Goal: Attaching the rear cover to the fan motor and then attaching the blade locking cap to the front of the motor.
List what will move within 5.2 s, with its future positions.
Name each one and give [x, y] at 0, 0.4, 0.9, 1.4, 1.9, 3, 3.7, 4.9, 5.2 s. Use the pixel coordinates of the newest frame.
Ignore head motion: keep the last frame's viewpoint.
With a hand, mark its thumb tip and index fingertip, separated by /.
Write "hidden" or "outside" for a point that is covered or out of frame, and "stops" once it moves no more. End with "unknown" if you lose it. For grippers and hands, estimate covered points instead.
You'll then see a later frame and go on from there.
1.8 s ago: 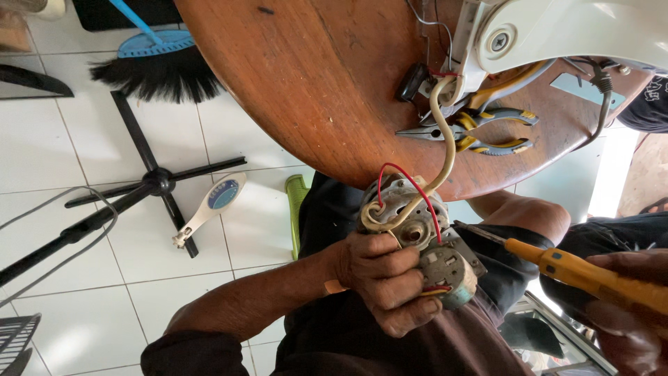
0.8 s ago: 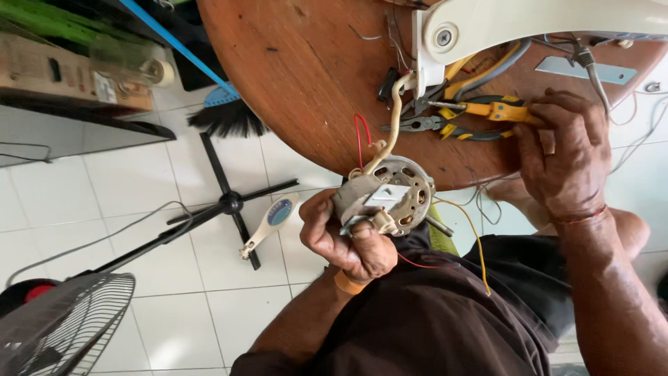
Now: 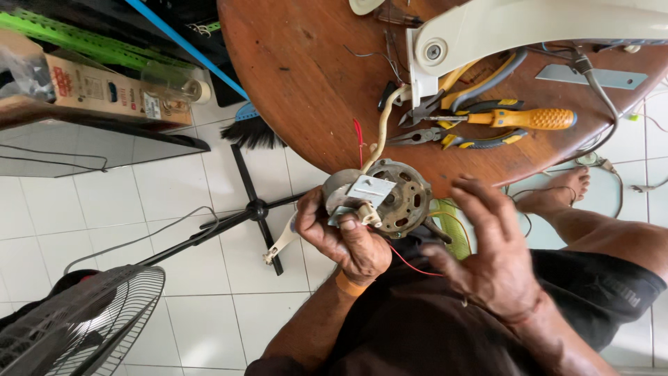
round metal fan motor: [397, 198] [387, 201] [383, 202] [383, 199] [379, 199] [370, 203] [358, 201] [358, 207] [368, 202]
small oscillation motor with bracket: [355, 198] [347, 192] [323, 88] [322, 95] [322, 95] [322, 95] [322, 95] [314, 89] [354, 47]
left hand: [347, 221]/[321, 195] [327, 214]/[312, 185] [302, 88]/[299, 78] [299, 157]/[302, 150] [348, 186]/[338, 203] [334, 206]/[339, 196] [344, 196]/[352, 184] [371, 225]/[336, 190] [379, 228]/[350, 183]
right hand: [426, 247]/[456, 185] [380, 247]/[394, 192] [379, 246]/[395, 191] [377, 243]/[396, 189] [374, 242]/[392, 189] [372, 234]/[389, 194] [366, 193]/[362, 181] [313, 120]/[292, 68] [347, 148]/[328, 19]

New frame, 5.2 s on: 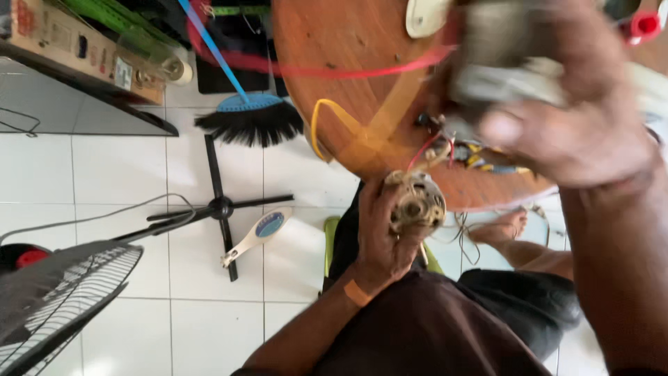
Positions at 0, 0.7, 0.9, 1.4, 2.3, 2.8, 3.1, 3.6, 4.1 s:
round metal fan motor: [415, 205] [420, 212] [418, 210] [420, 211] [421, 204] [427, 198] [433, 195] [422, 196] [428, 196]
small oscillation motor with bracket: [506, 57] [487, 335] [476, 313] [452, 262] [427, 241] [433, 236] [436, 226] [442, 239] [436, 239]
left hand: [423, 231]/[400, 185] [445, 245]/[432, 194] [439, 247]/[427, 190] [435, 259]/[427, 185] [418, 260]/[426, 187] [438, 256]/[432, 217] [440, 249]/[430, 215] [426, 240]/[428, 229] [414, 225]/[422, 225]
right hand: [478, 141]/[488, 28] [512, 354]/[521, 320] outside [455, 291]/[471, 273] [423, 267]/[457, 232] [424, 265]/[467, 229] [448, 248]/[474, 218] [521, 143]/[518, 134] [539, 172]/[549, 142]

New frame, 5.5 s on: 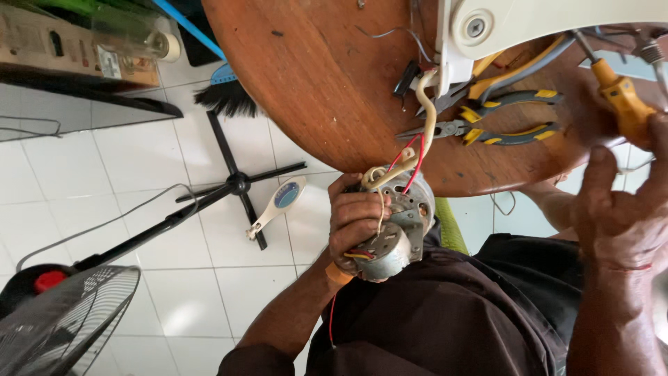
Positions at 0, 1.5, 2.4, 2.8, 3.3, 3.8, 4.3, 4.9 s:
yellow-handled screwdriver: [620, 96] [589, 92] stops
round metal fan motor: [403, 204] [382, 206] [388, 190] [396, 208] [388, 199] [392, 202] stops
small oscillation motor with bracket: [384, 251] [347, 242] [374, 177] [384, 235] [386, 243] [395, 260] [382, 262] [392, 260]
small screw: hidden hidden hidden hidden hidden [446, 231] [447, 224] [422, 238]
left hand: [377, 255]/[377, 230] [352, 267]/[347, 226] [374, 196]/[365, 163] [385, 248]/[372, 212] [382, 273]/[382, 225] [374, 288]/[386, 237] [359, 290]/[374, 239] [369, 286]/[383, 239]
right hand: [597, 158]/[635, 120] [383, 272]/[418, 200] [397, 243]/[429, 182] [441, 54]/[421, 38] [388, 84]/[380, 87] [454, 234]/[447, 226] [460, 219]/[452, 211] [431, 241]/[428, 234]

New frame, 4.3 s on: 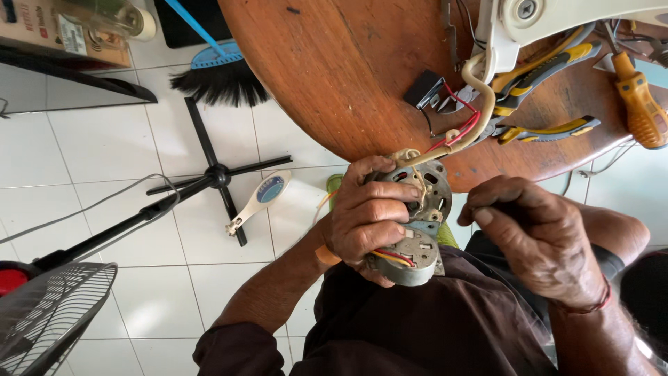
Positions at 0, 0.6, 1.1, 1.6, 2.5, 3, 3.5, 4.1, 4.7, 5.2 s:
yellow-handled screwdriver: [635, 92] [635, 92] [635, 92] [635, 92] [635, 92] [646, 91] outside [570, 316] [572, 303] [581, 285]
round metal fan motor: [419, 193] [419, 194] [420, 193] [420, 192] [420, 190] [424, 200] [426, 212] [421, 211] stops
small oscillation motor with bracket: [409, 257] [417, 255] [421, 258] [425, 260] [421, 253] [418, 253] [414, 258] [407, 253] stops
small screw: [467, 217] [442, 232] [435, 231] hidden hidden hidden hidden hidden hidden hidden
left hand: [386, 286]/[398, 232] [395, 282]/[406, 233] [404, 275]/[413, 241] [404, 241]/[410, 247] [400, 277]/[411, 234] [404, 279]/[409, 230] [414, 278]/[413, 236] [407, 277]/[407, 232] [407, 272]/[407, 230] [405, 268]/[405, 230]
right hand: [480, 213]/[472, 205] [451, 235]/[448, 228] [443, 240]/[440, 228] [474, 240]/[474, 228] [474, 238]/[475, 223] [637, 140]/[666, 106] [661, 274]/[661, 230] [578, 327]/[618, 306] [583, 313]/[628, 288] [600, 296]/[645, 269]

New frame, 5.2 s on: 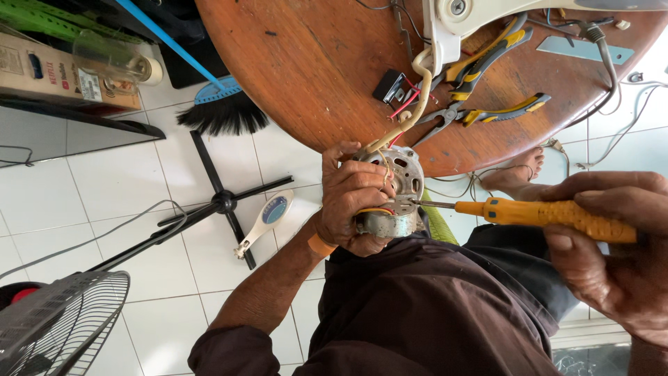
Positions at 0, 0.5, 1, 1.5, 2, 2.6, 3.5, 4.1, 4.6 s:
yellow-handled screwdriver: [527, 213] [462, 236] [459, 237] [455, 238] [452, 239] [462, 248] [470, 242] [479, 236] [490, 243]
left hand: [386, 232]/[384, 201] [391, 239]/[386, 203] [392, 232]/[387, 201] [389, 239]/[383, 205] [390, 231]/[382, 206] [392, 243]/[382, 207] [396, 230]/[386, 205] [394, 236]/[384, 206] [402, 240]/[387, 204]
right hand: [560, 234]/[591, 201] [505, 293]/[478, 254] [484, 238]/[453, 242] [495, 245]/[437, 215] [470, 261]/[435, 250] [480, 295]/[443, 242] [463, 270]/[446, 234] [478, 236]/[456, 238] [474, 288]/[414, 240]

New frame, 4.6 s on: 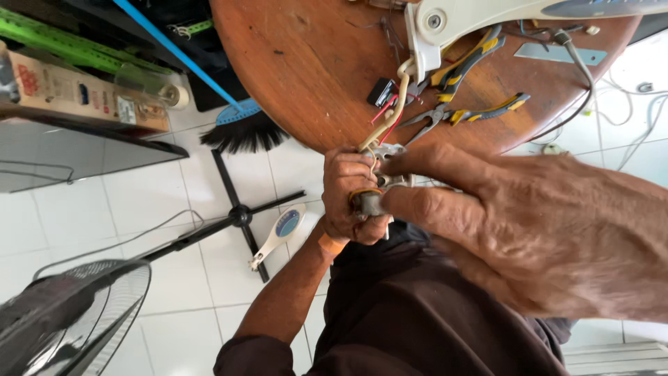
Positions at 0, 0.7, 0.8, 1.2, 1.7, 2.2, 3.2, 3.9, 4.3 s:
yellow-handled screwdriver: [441, 192] [449, 193] [451, 194] [429, 204] [431, 201] [432, 201] [442, 213] [445, 225] [631, 127]
small oscillation motor with bracket: [372, 203] [374, 208] [377, 210] [386, 207] [387, 209] [385, 207] [385, 201] [394, 205] [391, 201]
left hand: [386, 216]/[375, 187] [391, 224]/[377, 191] [392, 225]/[376, 191] [392, 232]/[377, 192] [410, 235]/[379, 186] [408, 230]/[376, 190] [410, 220]/[370, 187] [382, 212]/[367, 202] [436, 216]/[377, 185]
right hand: [440, 242]/[380, 194] [470, 248]/[400, 195] [451, 214]/[406, 184] [476, 256]/[399, 222] [497, 224]/[438, 206] [457, 244]/[444, 196] [486, 244]/[466, 225] [431, 253]/[437, 203] [646, 151]/[663, 129]

